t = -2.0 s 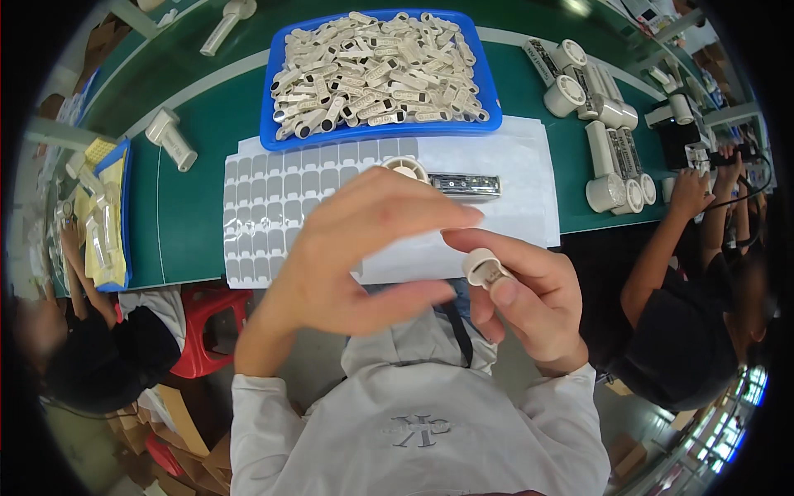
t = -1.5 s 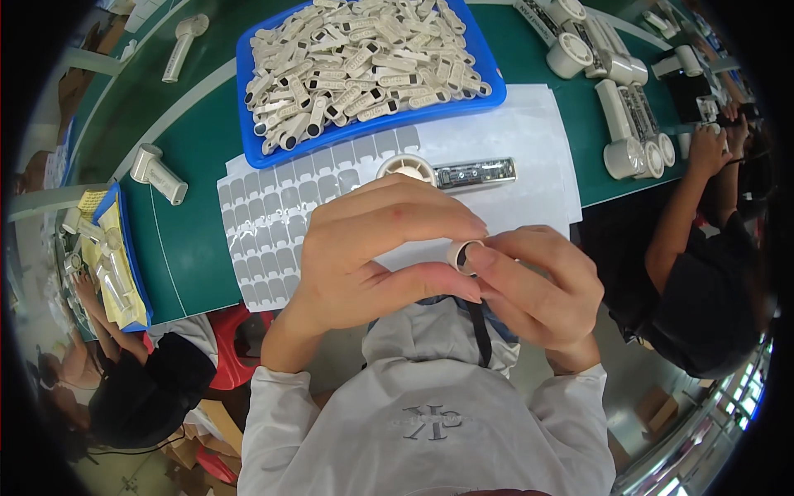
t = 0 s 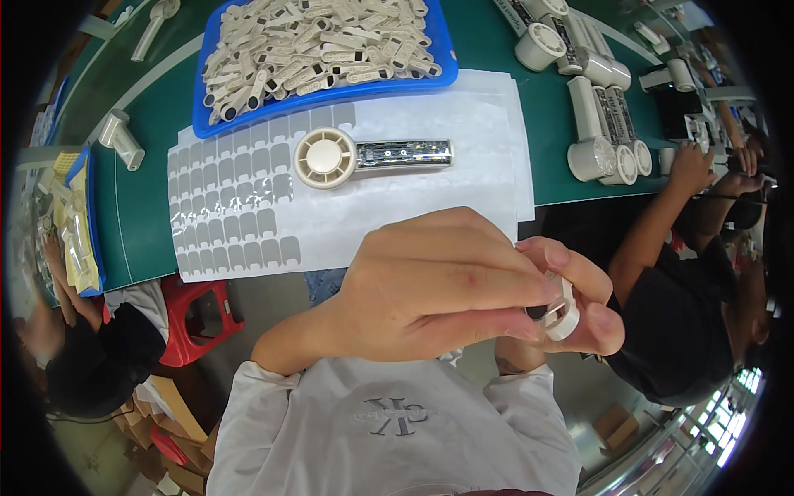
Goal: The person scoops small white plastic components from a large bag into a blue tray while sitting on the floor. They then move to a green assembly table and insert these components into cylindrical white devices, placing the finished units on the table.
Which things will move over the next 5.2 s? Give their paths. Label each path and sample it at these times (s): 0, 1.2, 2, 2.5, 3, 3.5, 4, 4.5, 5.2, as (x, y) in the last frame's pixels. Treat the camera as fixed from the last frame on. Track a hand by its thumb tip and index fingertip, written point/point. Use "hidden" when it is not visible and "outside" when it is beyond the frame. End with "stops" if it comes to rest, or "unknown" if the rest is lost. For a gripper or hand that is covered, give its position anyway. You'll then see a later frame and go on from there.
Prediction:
white handheld fan: (367, 156) (367, 156) (367, 156) (367, 156) (367, 156) (367, 156) (367, 156) (367, 156) (384, 154)
small white plastic handle cover: (560, 309) (550, 311) (555, 301) (542, 299) (521, 271) (503, 293) (452, 241) (432, 224) (403, 142)
left hand: (521, 338)/(545, 285) (492, 306)/(537, 292) (497, 322)/(535, 288) (511, 329)/(538, 290) (510, 325)/(513, 260) (465, 328)/(483, 299) (419, 241)/(435, 219) (405, 220)/(415, 200) (376, 171)/(382, 131)
right hand: (506, 305)/(586, 305) (518, 282)/(557, 300) (505, 298)/(565, 274) (498, 280)/(541, 254) (509, 250)/(535, 244) (487, 308)/(504, 272) (460, 249)/(467, 218) (442, 233)/(434, 204) (415, 152)/(403, 130)

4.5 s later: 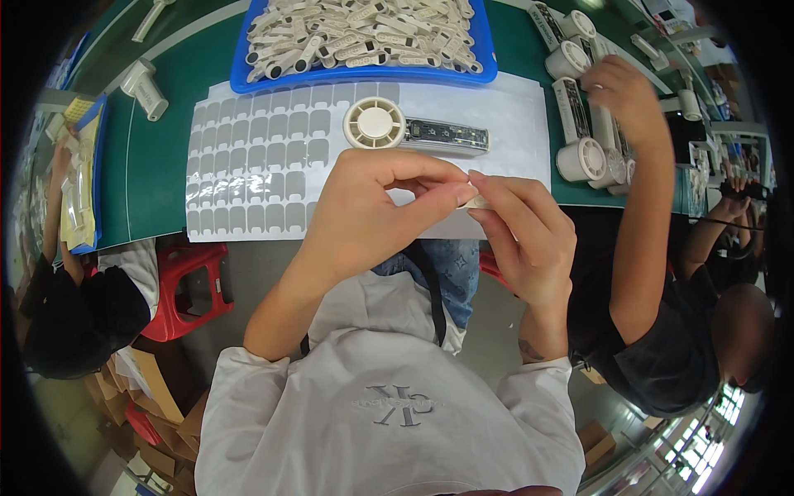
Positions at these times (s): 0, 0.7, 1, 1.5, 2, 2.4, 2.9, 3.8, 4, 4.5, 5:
white handheld fan: (412, 131) (424, 135) (418, 129) (407, 129) (413, 168) (407, 158) (409, 155) (416, 146) (416, 143) (267, 132) (233, 210)
small white plastic handle cover: (474, 198) (443, 126) (435, 122) (425, 119) (422, 155) (422, 146) (421, 144) (430, 138) (433, 135) (228, 114) hidden
left hand: (451, 190)/(462, 173) (413, 150)/(425, 113) (409, 141)/(417, 110) (404, 138)/(412, 112) (415, 173)/(418, 139) (416, 170)/(410, 137) (408, 165)/(409, 125) (426, 163)/(413, 124) (417, 155)/(406, 117) (249, 174)/(265, 121) (252, 195)/(235, 174)
right hand: (478, 210)/(479, 179) (454, 138)/(446, 115) (446, 135)/(440, 114) (440, 125)/(436, 112) (432, 177)/(424, 130) (423, 171)/(422, 122) (425, 171)/(419, 122) (433, 165)/(430, 122) (438, 160)/(438, 106) (415, 153)/(405, 117) (336, 159)/(332, 137)

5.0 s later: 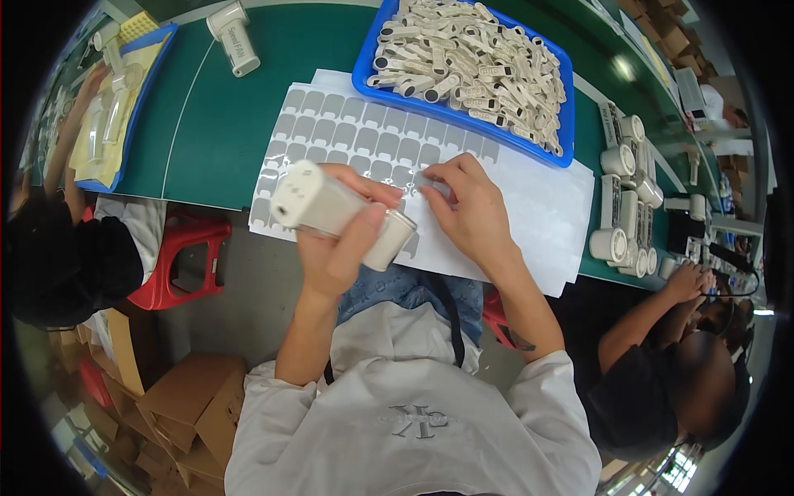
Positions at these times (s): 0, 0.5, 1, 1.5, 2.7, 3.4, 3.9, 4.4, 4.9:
white handheld fan: (345, 217) (365, 243) (512, 227) (521, 231) (519, 229) (516, 228) (513, 120) outside outside
gray sticker: hidden hidden (605, 244) (551, 243) (547, 246) (538, 236) (521, 113) hidden hidden
left hand: (376, 211)/(362, 183) (419, 247)/(396, 209) (525, 246)/(534, 224) (537, 247)/(535, 217) (538, 247)/(535, 216) (530, 241)/(533, 215) (538, 144)/(552, 99) outside (463, 32)/(459, 19)
right hand: (430, 192)/(431, 170) (428, 193)/(431, 180) (595, 244)/(618, 219) (553, 250)/(598, 195) (546, 252)/(592, 198) (545, 242)/(566, 206) (554, 229)/(551, 208) (602, 256)/(611, 244) (602, 212)/(617, 171)

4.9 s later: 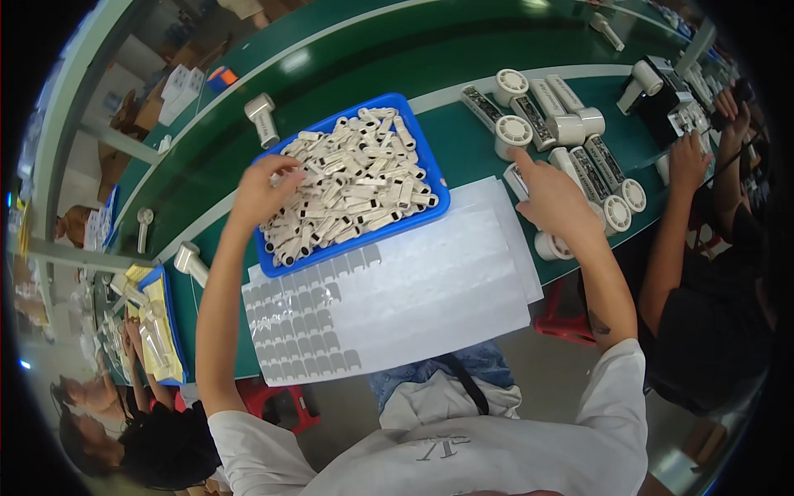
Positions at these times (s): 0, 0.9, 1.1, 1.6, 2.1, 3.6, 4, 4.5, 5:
white handheld fan: (536, 216) (430, 272) (422, 279) (395, 266) hidden (357, 288) (379, 306) (362, 307) (354, 287)
small white plastic handle cover: hidden (347, 235) (347, 238) (331, 257) (394, 282) (354, 285) (375, 300) (361, 300) (353, 279)
left hand: (300, 173)/(295, 162) (347, 246)/(340, 219) (350, 249)/(342, 220) (333, 262)/(322, 229) (396, 294)/(393, 256) (370, 294)/(368, 271) (368, 322)/(360, 307) (365, 316)/(357, 280) (351, 313)/(328, 283)
right hand: (528, 204)/(512, 151) (446, 231)/(491, 245) (440, 249)/(485, 248) (421, 236)/(457, 235) (412, 303)/(401, 276) (386, 288)/(387, 281) (391, 318)/(374, 291) (384, 321)/(374, 291) (385, 301)/(376, 256)

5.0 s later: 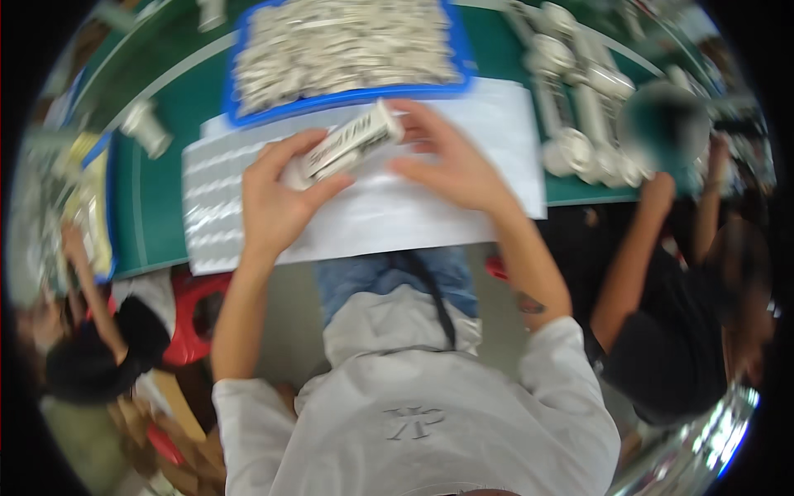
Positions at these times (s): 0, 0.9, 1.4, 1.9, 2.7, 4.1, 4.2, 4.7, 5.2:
white handheld fan: (344, 149) (209, 230) (253, 207) (329, 161) (381, 177) (385, 172) stops
small white plastic handle cover: (347, 136) (178, 240) hidden hidden hidden hidden hidden hidden hidden
gray sticker: hidden hidden (355, 143) (440, 141) (401, 179) (390, 179) (389, 177) (393, 175) (400, 172)
left hand: (331, 182)/(312, 138) (184, 218)/(197, 187) (255, 186)/(244, 156) (351, 155)/(342, 141) (420, 188)/(407, 163) (421, 182)/(408, 158) (420, 181)/(408, 158) (419, 175)/(413, 149) (427, 181)/(412, 154)
right hand: (386, 167)/(383, 116) (312, 167)/(309, 155) (372, 148)/(378, 135) (448, 153)/(465, 107) (413, 184)/(419, 124) (405, 184)/(400, 133) (404, 183)/(399, 132) (407, 180)/(400, 128) (412, 177)/(410, 122)

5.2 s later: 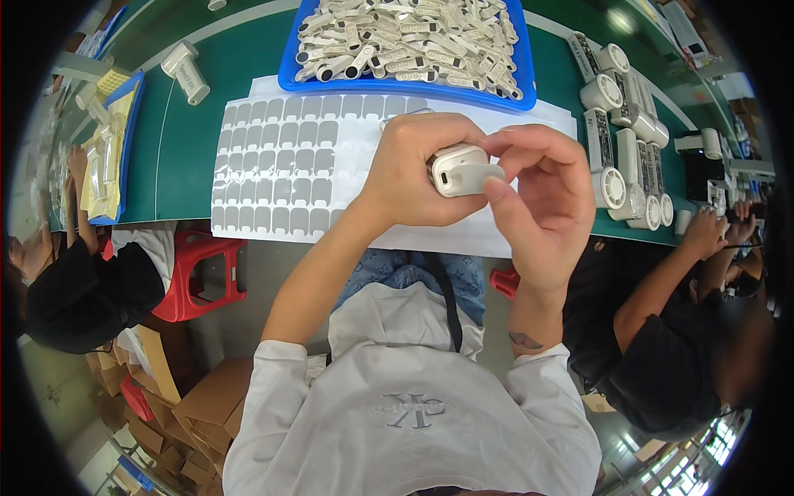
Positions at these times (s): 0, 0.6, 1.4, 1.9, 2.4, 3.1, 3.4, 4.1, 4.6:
white handheld fan: (452, 167) (453, 167) (453, 165) (453, 168) (349, 48) outside outside outside outside
gray sticker: (478, 179) (470, 177) (468, 171) (464, 170) (348, 61) hidden hidden hidden hidden
white handheld fan: (603, 165) (603, 165) (603, 165) (603, 165) (603, 165) (603, 165) (598, 159) (487, 158) (437, 171)
left hand: (488, 191)/(481, 161) (488, 188)/(481, 157) (488, 185)/(481, 156) (479, 191)/(476, 162) (375, 51)/(378, 61) outside outside (461, 203)/(483, 141) (429, 211)/(413, 137)
right hand: (486, 185)/(502, 133) (477, 185)/(491, 134) (477, 182)/(492, 131) (474, 188)/(489, 143) (504, 174)/(503, 147) (548, 199)/(549, 180) (599, 167)/(608, 151) (522, 103)/(523, 98) (501, 79)/(488, 61)

